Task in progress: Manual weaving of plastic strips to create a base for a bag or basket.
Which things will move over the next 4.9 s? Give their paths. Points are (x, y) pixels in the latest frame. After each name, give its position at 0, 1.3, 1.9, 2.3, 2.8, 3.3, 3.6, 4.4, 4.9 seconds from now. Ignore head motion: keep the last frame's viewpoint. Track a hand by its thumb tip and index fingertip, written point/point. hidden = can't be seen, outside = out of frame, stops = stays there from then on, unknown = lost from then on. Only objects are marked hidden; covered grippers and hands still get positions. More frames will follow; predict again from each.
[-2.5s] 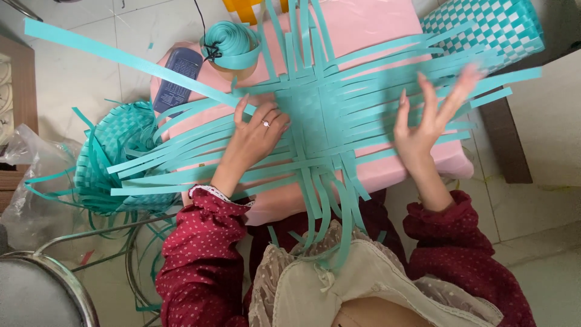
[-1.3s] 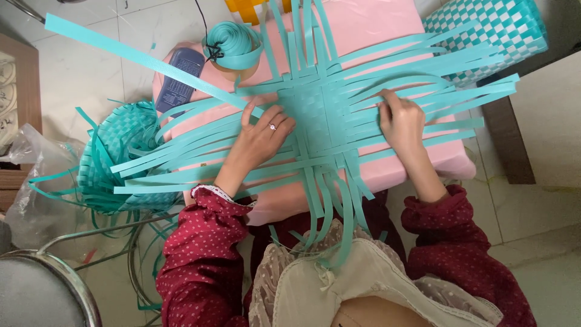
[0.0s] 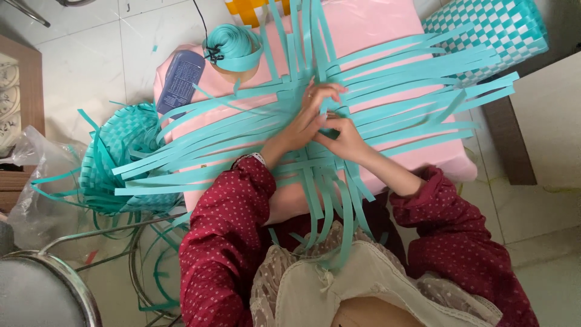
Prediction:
long turquoise plastic strip: (259, 111) (386, 105) (386, 111) (386, 111) (391, 107) (402, 150) (397, 154) (393, 168) (400, 154)
left hand: (327, 117)/(340, 103) (287, 130)/(276, 129) (291, 126)/(284, 129) (286, 130)/(278, 136) (279, 132)/(274, 140) (278, 132)/(272, 139) (277, 133)/(271, 140) (290, 129)/(274, 107) (294, 131)/(284, 105)
right hand: (309, 134)/(308, 132) (329, 115)/(334, 110) (327, 120)/(330, 126) (329, 120)/(335, 125) (334, 119)/(340, 123) (333, 117)/(338, 124) (336, 120)/(340, 126) (331, 124)/(335, 123) (329, 132)/(334, 129)

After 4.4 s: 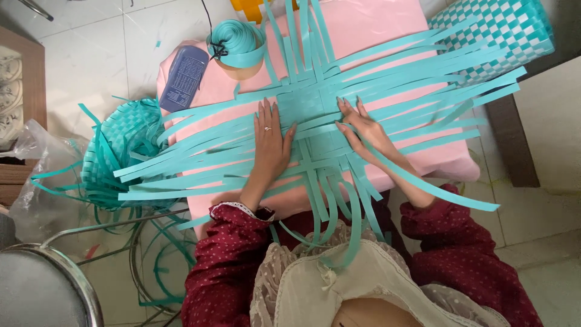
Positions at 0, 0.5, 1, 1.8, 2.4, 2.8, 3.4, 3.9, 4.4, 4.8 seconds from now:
long turquoise plastic strip: (395, 168) (403, 154) (370, 115) hidden hidden hidden hidden hidden hidden hidden
left hand: (292, 128)/(276, 105) (296, 130)/(286, 104) (308, 145)/(289, 104) (261, 173)/(249, 170) (285, 148)/(306, 129) (296, 138)/(305, 124) (296, 127)/(306, 117) (305, 141)/(316, 126) (308, 144)/(315, 128) (309, 150)/(317, 134)
right hand: (333, 123)/(337, 122) (331, 131)/(336, 128) (330, 104)/(326, 96) (308, 106)/(288, 84) (287, 75)/(288, 69) (284, 78)/(290, 51) (281, 94)/(285, 74) (285, 81)/(286, 78) (295, 90)/(299, 86) (290, 86)/(297, 83)

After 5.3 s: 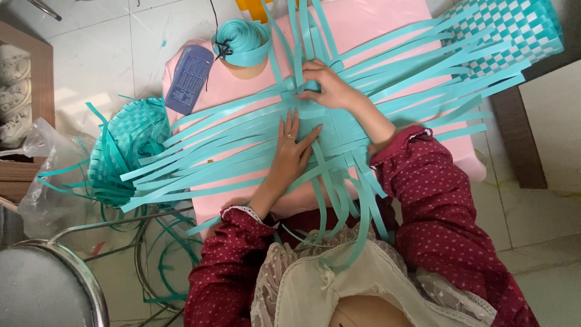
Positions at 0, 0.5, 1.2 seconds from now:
right hand: (295, 99)/(308, 91) (297, 94)/(291, 87) (294, 90)/(290, 81)

